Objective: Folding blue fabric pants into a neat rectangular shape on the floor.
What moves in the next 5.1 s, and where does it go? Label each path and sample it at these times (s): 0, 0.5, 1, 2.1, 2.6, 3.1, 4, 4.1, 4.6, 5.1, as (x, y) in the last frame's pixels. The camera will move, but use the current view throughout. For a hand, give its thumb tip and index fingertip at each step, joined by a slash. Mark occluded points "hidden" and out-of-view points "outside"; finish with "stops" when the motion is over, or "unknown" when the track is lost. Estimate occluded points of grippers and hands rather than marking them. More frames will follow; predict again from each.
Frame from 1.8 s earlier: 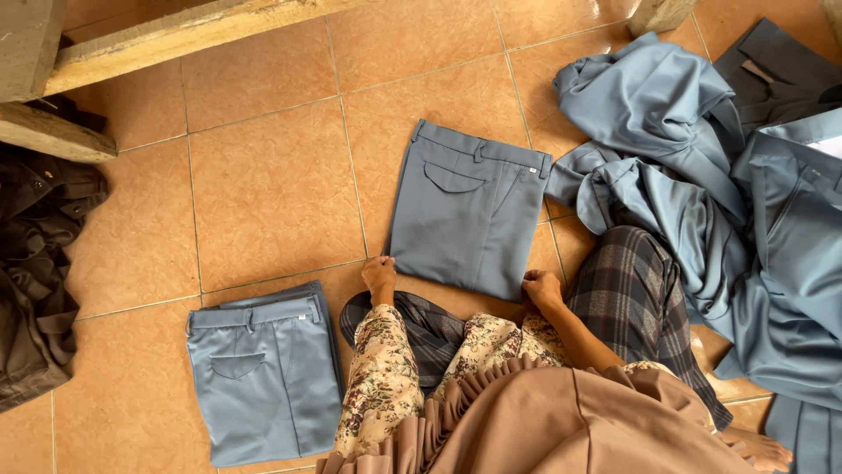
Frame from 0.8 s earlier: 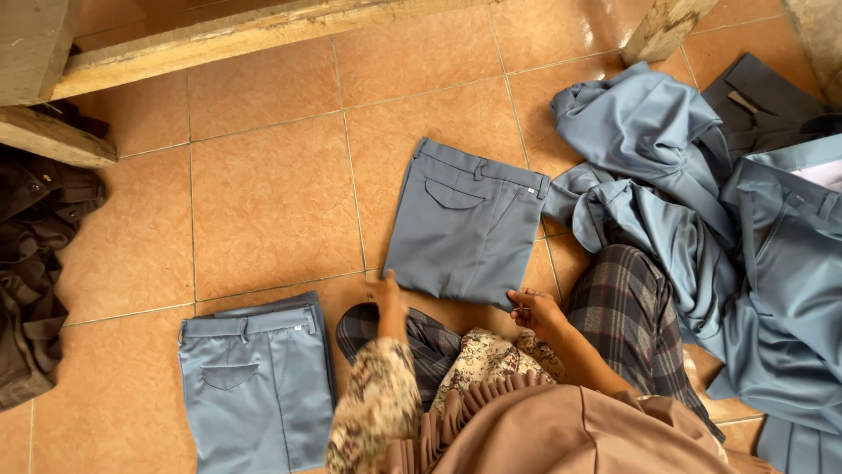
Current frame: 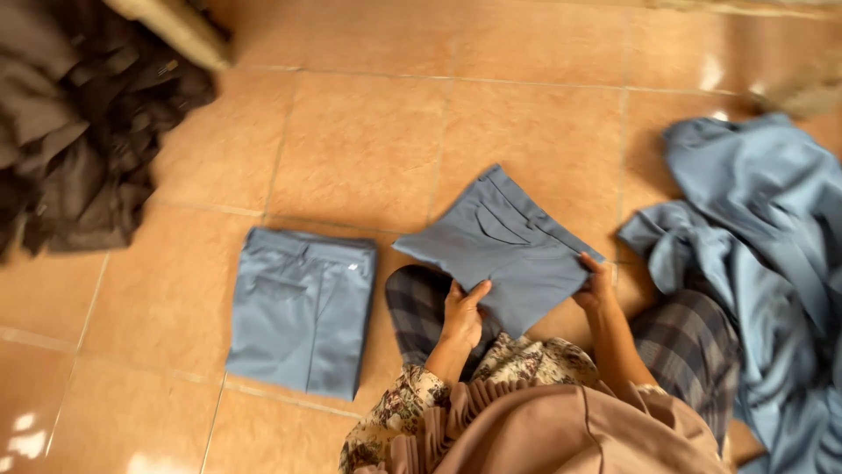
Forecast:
blue fabric pants: (500, 250) (283, 254) (248, 325) (351, 282) stops
left hand: (492, 279)/(466, 265) (265, 296)/(245, 284) (293, 384)/(275, 392) (290, 327)/(255, 320) (370, 246)/(340, 226) (476, 219)/(456, 193) (771, 327)/(800, 292) (795, 346)/(827, 314) outside outside
right hand: (583, 249)/(579, 255) (397, 152)/(406, 138) (343, 264)/(355, 255) (329, 292)/(311, 267) (396, 240)/(391, 209) (504, 223)/(513, 192) (784, 330)/outside (824, 355)/outside outside outside

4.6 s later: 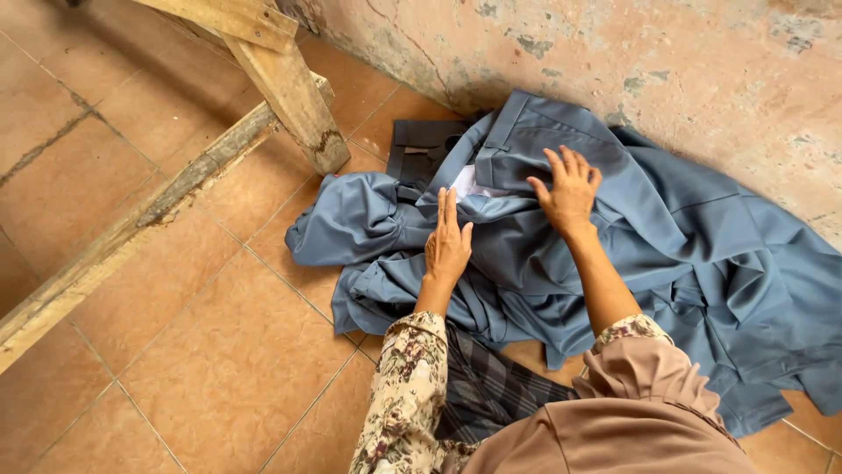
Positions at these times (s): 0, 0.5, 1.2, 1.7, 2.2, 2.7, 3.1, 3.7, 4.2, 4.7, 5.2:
blue fabric pants: (605, 217) (583, 214) (495, 300) (507, 309) (446, 294) (416, 309) (369, 328) (335, 381) (331, 384) (279, 436) (287, 422)
left hand: (468, 226)/(453, 190) (437, 246)/(431, 242) (326, 369)/(319, 375) (339, 332)/(347, 338) (222, 330)/(240, 329) (175, 395)/(195, 396) outside outside outside outside outside/(275, 457)
right hand: (528, 179)/(545, 150) (512, 183)/(518, 176) (381, 366)/(377, 356) (400, 369)/(384, 370) (481, 285)/(478, 288) (402, 385)/(407, 369) (349, 398)/(356, 389) (258, 467)/(269, 459) (286, 467)/(278, 466) (332, 464)/(316, 458) (388, 356)/(403, 335)

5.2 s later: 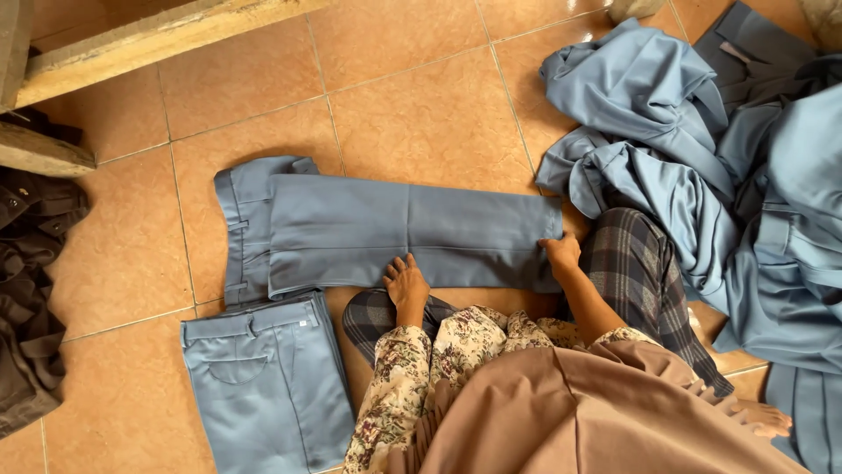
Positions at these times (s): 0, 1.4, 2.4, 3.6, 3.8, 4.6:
blue fabric pants: (401, 233) (403, 224) (395, 225) (407, 224) (409, 222) (437, 229)
left hand: (416, 277)/(407, 254) (407, 269)/(406, 255) (401, 268)/(400, 260) (397, 269)/(404, 275) (401, 271)/(405, 272) (521, 307)/(538, 269)
right hand: (539, 240)/(562, 231) (537, 200)/(548, 176) (522, 223)/(532, 213) (560, 222)/(567, 214) (551, 219)/(573, 206) (579, 169)/(586, 150)

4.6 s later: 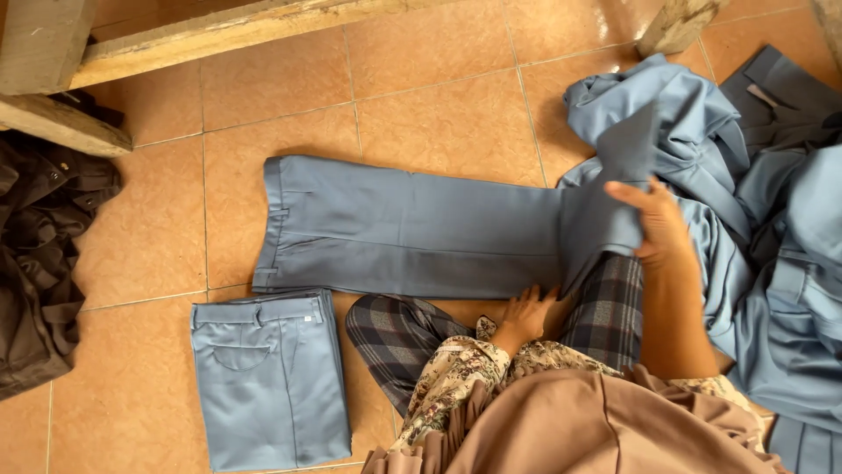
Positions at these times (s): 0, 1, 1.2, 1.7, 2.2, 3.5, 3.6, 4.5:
blue fabric pants: (460, 234) (441, 219) (487, 209) (477, 214) (472, 216) (457, 227) (461, 226) (381, 257)
left hand: (535, 322)/(556, 286) (451, 283)/(435, 251) (493, 290)/(497, 248) (387, 244)/(398, 250) (411, 265)/(381, 260) (439, 273)/(420, 271) (433, 282)/(410, 290) (329, 303)/(316, 288)
right hand: (611, 191)/(619, 173) (568, 223)/(571, 209) (601, 187)/(597, 171) (447, 239)/(448, 214) (487, 296)/(495, 256) (484, 280)/(486, 282) (484, 279)/(483, 280) (456, 189)/(453, 191)

